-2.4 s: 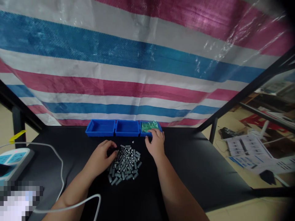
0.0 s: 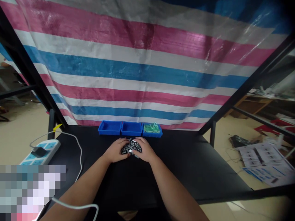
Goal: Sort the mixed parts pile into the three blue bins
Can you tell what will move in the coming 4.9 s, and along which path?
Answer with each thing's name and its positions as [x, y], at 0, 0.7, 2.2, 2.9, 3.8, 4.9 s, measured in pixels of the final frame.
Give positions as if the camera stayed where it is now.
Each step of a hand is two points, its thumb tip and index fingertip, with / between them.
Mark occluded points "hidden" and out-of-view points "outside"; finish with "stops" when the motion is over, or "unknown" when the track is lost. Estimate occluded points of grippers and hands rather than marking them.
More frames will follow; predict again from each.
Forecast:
left hand: [129, 156]/[131, 143] [131, 149]/[130, 142] [128, 147]/[129, 142] stops
right hand: [134, 151]/[133, 140] [137, 141]/[135, 138] [137, 143]/[135, 141] [138, 133]/[137, 132] [138, 145]/[136, 144] [134, 143]/[132, 141]

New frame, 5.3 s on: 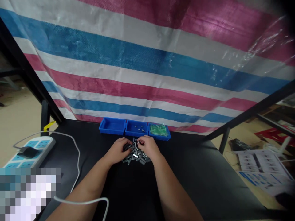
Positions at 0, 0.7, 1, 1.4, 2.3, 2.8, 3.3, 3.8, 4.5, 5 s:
right hand: [139, 143]/[137, 141] [144, 143]/[140, 141] [140, 149]/[137, 147] [141, 149]/[139, 148] [141, 148]/[136, 141] [139, 148]/[135, 144] [141, 143]/[139, 141] [143, 129]/[146, 124] [136, 146]/[133, 144] [138, 147]/[136, 145]

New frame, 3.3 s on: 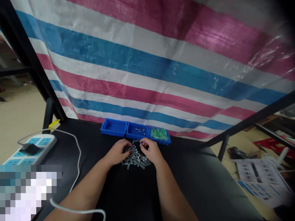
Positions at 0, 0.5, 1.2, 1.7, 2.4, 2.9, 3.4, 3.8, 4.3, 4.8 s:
right hand: [141, 145]/[140, 143] [144, 131]/[147, 127] [136, 147]/[133, 146] [138, 149]/[136, 147] [137, 141]/[134, 140] [132, 144]/[130, 142] [132, 147]/[128, 147] [132, 148]/[130, 147] [134, 143]/[133, 143] [141, 130]/[142, 128]

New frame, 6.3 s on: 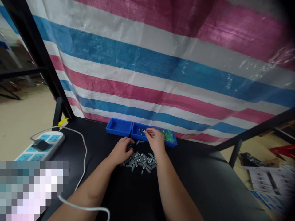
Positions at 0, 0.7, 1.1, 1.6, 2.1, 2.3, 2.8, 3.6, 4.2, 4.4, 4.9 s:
small silver metal sleeve: hidden hidden hidden hidden hidden hidden hidden [128, 143] [119, 131] [119, 128] [113, 125]
left hand: [131, 149]/[135, 144] [131, 149]/[135, 144] [131, 149]/[135, 145] [131, 149]/[135, 144] [131, 149]/[134, 142] [129, 148]/[132, 141] [130, 146]/[133, 141] [131, 143]/[131, 143] [124, 132]/[121, 130] [123, 131]/[120, 127] [125, 133]/[122, 126]
right hand: [144, 132]/[145, 130] [142, 155]/[138, 152] [141, 150]/[138, 149] [148, 131]/[149, 127] [140, 146]/[138, 141] [138, 148]/[136, 143] [142, 150]/[142, 148] [142, 153]/[140, 152] [148, 138]/[148, 136] [150, 138]/[150, 134] [144, 145]/[142, 142]

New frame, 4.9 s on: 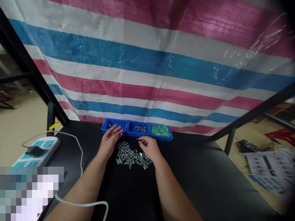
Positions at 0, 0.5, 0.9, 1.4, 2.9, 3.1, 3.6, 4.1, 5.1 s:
small silver metal sleeve: hidden hidden hidden hidden [141, 139] [141, 128] [112, 124] stops
left hand: [120, 132]/[117, 126] [120, 134]/[119, 133] [123, 140]/[124, 138] [125, 148]/[129, 145] [126, 143]/[127, 142] [125, 143]/[126, 141] [123, 142]/[125, 141] stops
right hand: [140, 141]/[138, 139] [138, 150]/[135, 148] [141, 134]/[140, 128] [140, 143]/[137, 139] [139, 139]/[138, 139] [139, 129]/[138, 128] [128, 127]/[126, 125] [132, 146]/[126, 145] [135, 146]/[132, 143]

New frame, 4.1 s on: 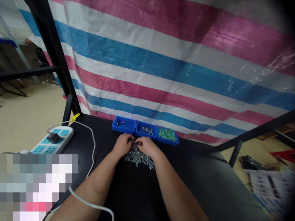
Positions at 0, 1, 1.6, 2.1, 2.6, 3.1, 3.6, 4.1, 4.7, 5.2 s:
small silver metal sleeve: hidden hidden hidden hidden hidden hidden [137, 122] [124, 126] stops
left hand: [130, 141]/[134, 140] [132, 140]/[134, 140] [132, 140]/[134, 139] [132, 141]/[134, 139] [132, 141]/[134, 140] [132, 141]/[134, 140] [129, 138]/[132, 137] [126, 135]/[129, 135] [128, 138]/[130, 136] [129, 139]/[130, 136]
right hand: [140, 146]/[134, 144] [142, 146]/[140, 143] [144, 127]/[144, 125] [136, 129]/[135, 128] [142, 151]/[137, 146] [141, 147]/[138, 146] [138, 124]/[138, 122] [134, 140]/[132, 138] [135, 143]/[133, 144] [136, 145]/[135, 146]

